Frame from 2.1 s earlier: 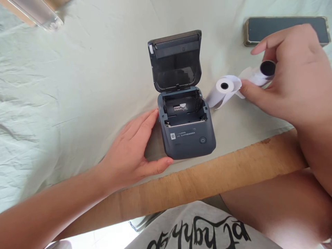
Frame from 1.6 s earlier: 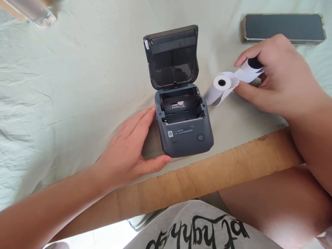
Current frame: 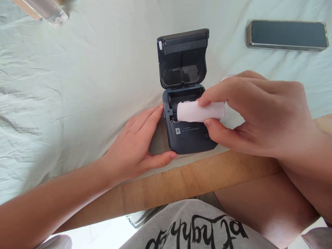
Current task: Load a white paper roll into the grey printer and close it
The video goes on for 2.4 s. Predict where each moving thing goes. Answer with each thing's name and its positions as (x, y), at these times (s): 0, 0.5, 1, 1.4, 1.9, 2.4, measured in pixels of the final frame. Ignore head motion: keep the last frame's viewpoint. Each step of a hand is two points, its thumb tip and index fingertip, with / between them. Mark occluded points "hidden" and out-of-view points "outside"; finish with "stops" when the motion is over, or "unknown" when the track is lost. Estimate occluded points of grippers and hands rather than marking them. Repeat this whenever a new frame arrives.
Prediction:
grey label printer with hinged lid: (189, 124) (189, 124) (189, 124) (189, 124) (189, 124) (190, 114)
thin white paper roll with wide black core: (200, 111) (193, 100) (187, 105) (188, 115) (191, 119) (194, 133)
left hand: (171, 154)/(167, 107) (173, 152)/(167, 106) (172, 152)/(166, 106) (172, 152)/(169, 105) (171, 154)/(188, 135) (168, 152)/(187, 137)
right hand: (215, 109)/(205, 117) (198, 103)/(193, 101) (200, 92)/(197, 100) (193, 122)/(193, 124) (202, 98)/(192, 57) (232, 82)/(244, 107)

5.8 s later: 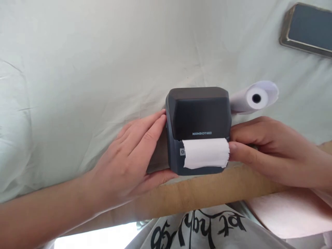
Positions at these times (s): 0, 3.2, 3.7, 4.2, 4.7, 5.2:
thin white paper roll with wide black core: (206, 153) hidden (298, 71) (292, 75) stops
thick white paper roll with narrow core: (252, 99) (252, 99) (252, 99) (252, 99) (239, 117) (244, 113)
left hand: (177, 167)/(175, 113) (183, 189)/(187, 148) (174, 164)/(180, 148) (169, 174)/(180, 151) (173, 171)/(180, 149) (174, 173)/(182, 151)

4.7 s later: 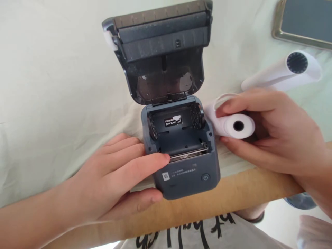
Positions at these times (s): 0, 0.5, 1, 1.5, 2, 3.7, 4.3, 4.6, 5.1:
grey label printer with hinged lid: (178, 136) (178, 136) (178, 136) (178, 136) (178, 136) (181, 143) stops
thick white paper roll with narrow core: (229, 123) (235, 120) (239, 118) (245, 109) hidden (193, 168) (189, 174) stops
left hand: (157, 190)/(167, 162) (158, 193)/(169, 165) (163, 193)/(169, 162) (163, 197)/(172, 166) (161, 194)/(175, 165) (154, 184)/(177, 190) (154, 180)/(195, 168) (145, 170)/(142, 177) (150, 172)/(153, 119)
right hand: (220, 130)/(211, 121) (217, 129)/(209, 118) (218, 125)/(213, 112) (221, 118)/(218, 97) unknown

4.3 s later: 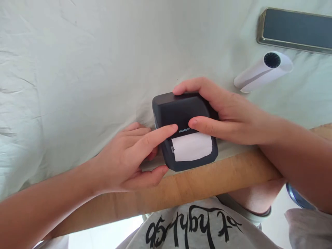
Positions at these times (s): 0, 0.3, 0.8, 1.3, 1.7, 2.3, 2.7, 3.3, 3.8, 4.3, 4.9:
grey label printer with hinged lid: (185, 128) (185, 128) (185, 129) (179, 117) (178, 113) (179, 113) (179, 113) (179, 113) (179, 113) (181, 113) (178, 112)
thick white paper roll with narrow core: (192, 147) (192, 147) (192, 147) (186, 138) (185, 130) (185, 130) (185, 130) (185, 130) (185, 130) (185, 130) (190, 125)
left hand: (163, 159)/(196, 134) (155, 150)/(154, 152) (158, 155)/(162, 105) (161, 149)/(154, 95) (142, 130)/(134, 93) (146, 123)/(142, 100) (147, 130)/(157, 122) (142, 139)/(158, 113) (150, 139)/(159, 114) (141, 136)/(158, 114) (145, 139)/(120, 164)
right hand: (184, 121)/(166, 99) (201, 102)/(178, 93) (205, 121)/(178, 92) (204, 112)/(170, 75) (203, 110)/(174, 72) (202, 110)/(175, 75) (202, 111)/(173, 78) (203, 108)/(177, 79) (203, 108)/(177, 78) (203, 118)/(178, 66) (196, 114)/(187, 80)

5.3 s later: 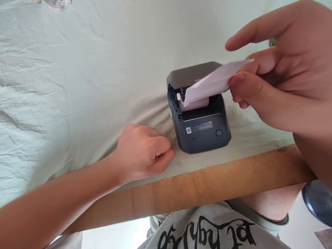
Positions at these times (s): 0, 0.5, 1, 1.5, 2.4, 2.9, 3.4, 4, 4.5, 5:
thin white paper roll with wide black core: (285, 69) (285, 69) (285, 69) (285, 69) (285, 69) hidden hidden (268, 56) (200, 91) (194, 89)
thick white paper roll with narrow core: (200, 97) (201, 102) (194, 106) (288, 43) (236, 81) (235, 91) stops
right hand: (220, 82)/(211, 56) (216, 48)/(226, 44) (195, 101)/(202, 94) (248, 54)/(234, 70) (223, 102)/(224, 63) unknown

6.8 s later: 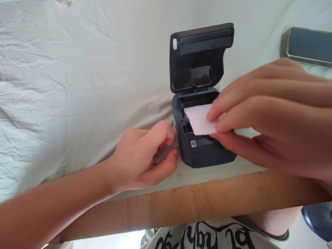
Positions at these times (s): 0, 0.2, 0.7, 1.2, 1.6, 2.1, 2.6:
thin white paper roll with wide black core: (201, 118) (201, 123) (207, 127) (211, 142) stops
left hand: (164, 146)/(165, 154) (168, 150)/(194, 139) (163, 146)/(194, 146) (163, 146)/(193, 145) (164, 144)/(198, 134) (163, 144)/(192, 126) (165, 142)/(179, 123)
right hand: (208, 115)/(232, 135) (210, 137)/(226, 150) (221, 77)/(213, 68) (252, 126)/(228, 125) (236, 127)/(205, 121) (235, 130)/(208, 125) (242, 133)/(252, 142)

